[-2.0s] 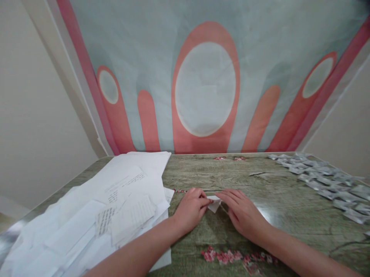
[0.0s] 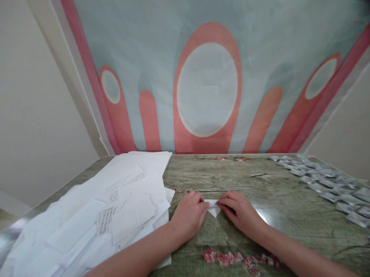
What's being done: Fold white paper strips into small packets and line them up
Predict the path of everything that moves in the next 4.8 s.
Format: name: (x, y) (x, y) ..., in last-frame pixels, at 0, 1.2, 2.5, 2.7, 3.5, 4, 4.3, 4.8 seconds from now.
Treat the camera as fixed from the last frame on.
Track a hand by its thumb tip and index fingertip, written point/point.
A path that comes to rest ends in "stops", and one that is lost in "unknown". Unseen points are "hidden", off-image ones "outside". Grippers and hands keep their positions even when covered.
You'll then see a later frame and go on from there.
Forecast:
right hand: (223, 206)/(217, 207) (218, 207)/(217, 211) (234, 206)/(222, 204) (232, 211)/(216, 207) (226, 214)/(215, 207) (228, 212)/(217, 206) (232, 214)/(217, 205) (228, 210)/(218, 203)

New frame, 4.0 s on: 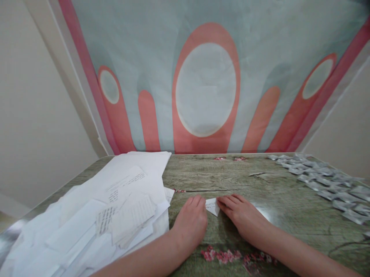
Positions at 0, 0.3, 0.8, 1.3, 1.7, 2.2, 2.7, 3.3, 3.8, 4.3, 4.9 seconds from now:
small folded white paper: (213, 205) (213, 206) (214, 206) (216, 206) (216, 206) (216, 210) (218, 212) (217, 212) (216, 213) (216, 213) (213, 206)
left hand: (204, 213)/(205, 211) (203, 212)/(204, 213) (206, 209)/(204, 210) (208, 213)/(210, 210) (207, 213)/(211, 211) (211, 215)/(209, 205) (211, 216)/(209, 209) (212, 218)/(210, 210) (214, 218)/(210, 215) (214, 220)/(216, 215) (215, 220)/(212, 207)
right hand: (227, 211)/(216, 205) (231, 213)/(217, 204) (227, 209)/(217, 202) (232, 206)/(221, 202) (224, 206)/(222, 201) (225, 210)/(224, 206) (226, 215)/(223, 209) (226, 214)/(219, 208) (223, 215)/(215, 216) (223, 217)/(218, 216) (223, 216)/(213, 208)

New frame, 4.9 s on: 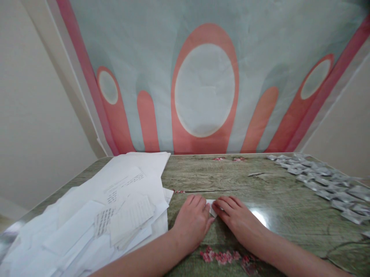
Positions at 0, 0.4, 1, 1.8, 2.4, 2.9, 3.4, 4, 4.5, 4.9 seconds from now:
left hand: (214, 221)/(211, 208) (214, 221)/(213, 207) (215, 221)/(212, 207) (214, 221)/(212, 207) (213, 219)/(208, 207) (212, 220)/(205, 206) (212, 220)/(205, 205) (212, 221)/(205, 207) (210, 216)/(205, 211) (207, 210)/(206, 203)
right hand: (222, 217)/(212, 209) (221, 215)/(213, 206) (230, 216)/(224, 209) (224, 215)/(215, 207) (223, 214)/(216, 207) (229, 213)/(221, 207) (229, 213)/(223, 208) (231, 209)/(222, 209) (220, 209)/(220, 204) (221, 210)/(221, 205)

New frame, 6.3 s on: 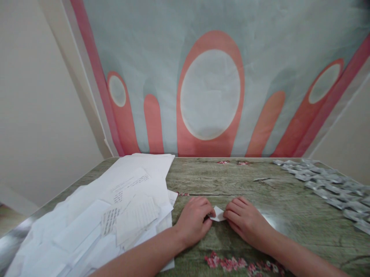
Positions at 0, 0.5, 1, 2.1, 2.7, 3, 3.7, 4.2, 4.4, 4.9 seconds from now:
left hand: (210, 220)/(215, 219) (215, 215)/(213, 218) (215, 214)/(210, 214) (214, 212)/(209, 214) (214, 212)/(208, 213) (214, 212)/(209, 212) (218, 221)/(219, 218) (216, 224)/(219, 218) stops
right hand: (229, 217)/(226, 223) (227, 214)/(229, 221) (225, 214)/(229, 218) (225, 210)/(229, 216) (224, 209)/(228, 213) (224, 208)/(228, 212) (224, 209)/(225, 210) (228, 207)/(225, 207) (232, 213)/(221, 213) (227, 219)/(221, 217)

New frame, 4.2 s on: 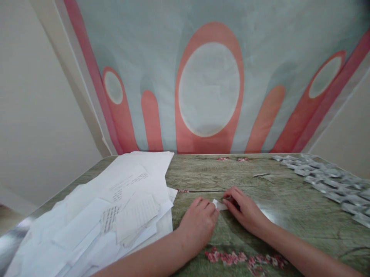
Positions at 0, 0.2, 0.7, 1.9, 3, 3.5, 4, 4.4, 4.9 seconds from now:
small folded white paper: (219, 205) (218, 204) (218, 205) (217, 205) (212, 209) (214, 210) (216, 200) (218, 202) (220, 203)
left hand: (216, 219)/(219, 214) (216, 218)/(218, 214) (217, 220)/(219, 214) (215, 217)/(214, 213) (213, 215)/(213, 205) (213, 217)/(217, 202) (211, 204)/(212, 201) (216, 208)/(215, 205) (218, 209)/(217, 211)
right hand: (227, 203)/(224, 203) (231, 209)/(221, 209) (227, 215)/(221, 212) (228, 217)/(220, 210) (229, 215)/(217, 207) (226, 211)/(223, 213) (230, 207)/(227, 208) (232, 205)/(226, 203) (231, 207)/(225, 202)

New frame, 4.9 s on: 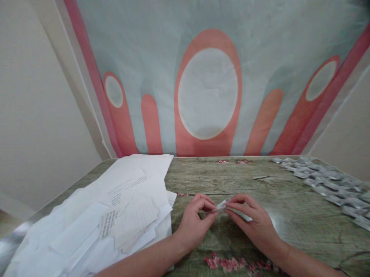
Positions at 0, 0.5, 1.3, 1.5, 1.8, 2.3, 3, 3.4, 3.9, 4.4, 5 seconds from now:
small folded white paper: (220, 207) (217, 204) (219, 202) (219, 201) (219, 200) (220, 201) (220, 206) (220, 207) (217, 207) (219, 204) (220, 203)
left hand: (217, 213)/(216, 215) (214, 211)/(214, 203) (211, 203)/(213, 202) (211, 204)/(212, 204) (211, 204)/(212, 204) (210, 203)/(211, 204) (215, 210)/(215, 211) (215, 209)/(215, 212) (215, 209)/(214, 212) (209, 199)/(215, 208) (213, 203)/(222, 211)
right hand: (230, 211)/(225, 206) (231, 210)/(228, 211) (230, 207)/(229, 211) (230, 206)/(228, 208) (231, 206)/(229, 207) (230, 204)/(227, 204) (230, 208)/(231, 201) (231, 201)/(228, 215) (227, 209)/(225, 222) (231, 208)/(232, 217) (231, 207)/(231, 214)

